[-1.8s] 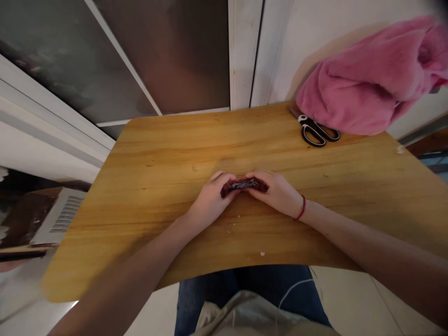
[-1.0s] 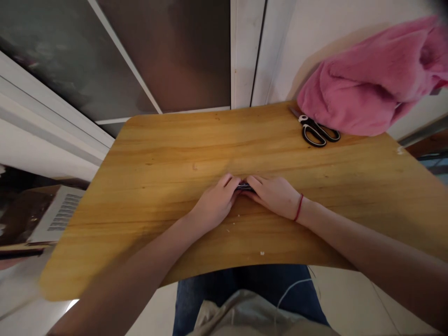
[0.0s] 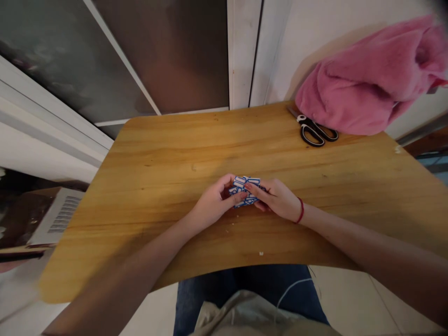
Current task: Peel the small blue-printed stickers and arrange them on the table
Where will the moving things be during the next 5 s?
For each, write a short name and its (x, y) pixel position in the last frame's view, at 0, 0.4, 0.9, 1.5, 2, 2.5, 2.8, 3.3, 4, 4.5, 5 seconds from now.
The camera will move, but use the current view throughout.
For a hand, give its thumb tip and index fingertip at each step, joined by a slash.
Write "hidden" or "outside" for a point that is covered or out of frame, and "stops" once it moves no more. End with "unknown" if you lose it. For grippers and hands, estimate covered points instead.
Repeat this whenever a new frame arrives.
bunch of blue-printed white stickers: (244, 189) (245, 193) (247, 192) (246, 186) (243, 194) (245, 186) (246, 180) (251, 172) (255, 169) (253, 172) (245, 185)
left hand: (247, 192)/(242, 190) (245, 188)/(243, 195) (251, 195)/(245, 193) (242, 183)/(234, 187) (240, 183)/(231, 183) (240, 182)/(235, 178) (238, 180)/(235, 181) (229, 173)/(225, 177) (233, 176)/(234, 176) (227, 175)/(226, 175) (239, 177)/(242, 179)
right hand: (245, 186)/(257, 204) (244, 186)/(247, 197) (247, 180)/(258, 196) (250, 173)/(259, 191) (243, 187)/(253, 205) (245, 182)/(256, 198) (248, 176)/(259, 193) (255, 166)/(264, 185) (261, 164)/(266, 181) (259, 166)/(266, 185) (246, 179)/(259, 199)

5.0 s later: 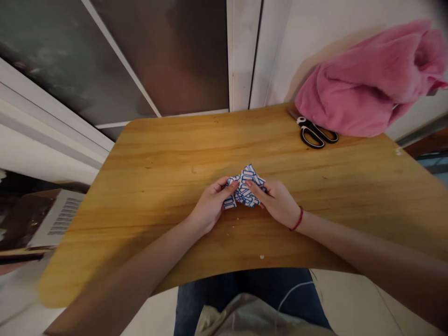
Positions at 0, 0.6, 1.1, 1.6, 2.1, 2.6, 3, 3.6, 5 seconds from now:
bunch of blue-printed white stickers: (245, 188) (259, 172) (242, 190) (243, 188) (243, 187) (252, 177) (241, 197) (236, 188) (241, 183)
left hand: (239, 180)/(242, 181) (227, 177)/(232, 174) (232, 178)/(244, 182) (244, 198)/(250, 182) (241, 191)/(237, 175) (235, 183)/(223, 176) (241, 188)/(233, 178) (233, 179)/(226, 184) (235, 181)/(232, 183)
right hand: (246, 182)/(259, 201) (263, 163)/(270, 188) (246, 184)/(249, 188) (247, 182)/(250, 172) (245, 184)/(246, 177) (251, 173)/(255, 170) (240, 197)/(240, 192) (240, 193)/(241, 195) (248, 180)/(255, 192)

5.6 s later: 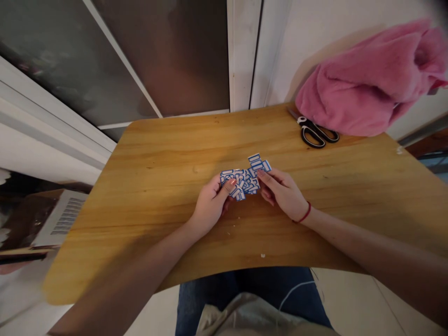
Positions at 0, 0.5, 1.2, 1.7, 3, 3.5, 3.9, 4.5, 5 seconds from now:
left hand: (236, 179)/(234, 186) (232, 177)/(237, 185) (237, 180)/(241, 186) (236, 179)/(232, 189) (233, 176)/(234, 192) (223, 170)/(222, 178) (237, 181)/(240, 188) (233, 177)/(233, 183) (248, 190)/(246, 192)
right hand: (258, 170)/(263, 186) (245, 192)/(249, 202) (245, 190)/(250, 196) (245, 191)/(250, 201) (243, 196)/(253, 205) (250, 186)/(258, 199) (248, 185)/(257, 198) (249, 182)/(262, 198) (249, 181)/(261, 203)

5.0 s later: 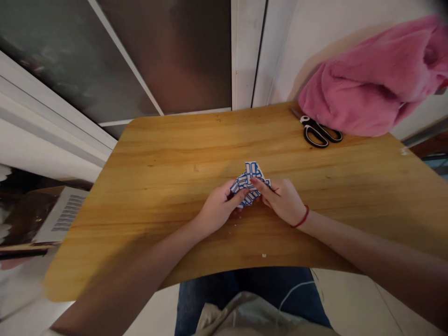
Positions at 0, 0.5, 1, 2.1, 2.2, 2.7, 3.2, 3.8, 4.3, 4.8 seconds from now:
bunch of blue-printed white stickers: (249, 185) (251, 181) (248, 184) (227, 172) (238, 179) (242, 183) (239, 177) (247, 187) (244, 185) (245, 184)
left hand: (250, 189)/(247, 192) (243, 180)/(240, 189) (247, 186)/(246, 190) (227, 171)/(223, 182) (234, 175)/(230, 185) (241, 180)/(241, 182) (233, 176)/(234, 176) (246, 183)/(247, 186) (243, 181)/(244, 183) (244, 185)/(240, 186)
right hand: (251, 181)/(263, 203) (261, 176)/(259, 206) (251, 182)/(261, 206) (257, 179)/(261, 196) (252, 185)/(257, 201) (242, 203)/(246, 205) (263, 169)/(262, 190) (255, 188)/(253, 214) (254, 182)/(257, 202) (247, 188)/(253, 187)

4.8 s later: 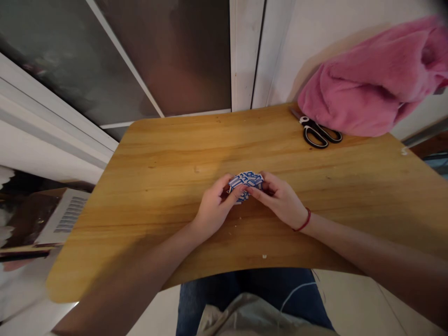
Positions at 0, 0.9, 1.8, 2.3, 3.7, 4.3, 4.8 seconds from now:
left hand: (244, 186)/(241, 187) (242, 186)/(242, 187) (242, 186)/(230, 175) (237, 180)/(235, 180) (239, 180)/(235, 182) (239, 180)/(242, 185) (236, 178)/(235, 184)
right hand: (247, 189)/(253, 188) (256, 179)/(261, 185) (249, 186)/(252, 192) (249, 186)/(249, 190) (251, 184)/(256, 195) (255, 179)/(262, 196) (255, 179)/(268, 204)

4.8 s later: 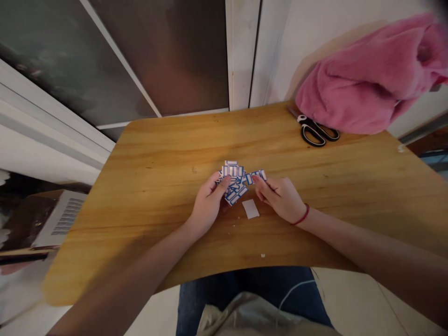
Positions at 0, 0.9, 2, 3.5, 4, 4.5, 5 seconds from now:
bunch of blue-printed white stickers: (235, 182) (235, 183) (242, 197) (226, 178) (238, 183) (236, 180) (238, 184)
small blue-printed sticker piece: (251, 209) (251, 209) (243, 183) (243, 191) hidden hidden hidden
left hand: (233, 177)/(233, 184) (235, 177)/(234, 183) (242, 186)/(245, 187) (224, 170)/(225, 178) (235, 176)/(237, 184) (233, 176)/(239, 178) (235, 179)/(237, 188)
right hand: (253, 178)/(266, 203) (247, 188)/(260, 206) (253, 188)/(253, 193) (244, 190)/(248, 186) (244, 187)/(257, 179) (242, 193)/(246, 190) (245, 191)/(245, 197)

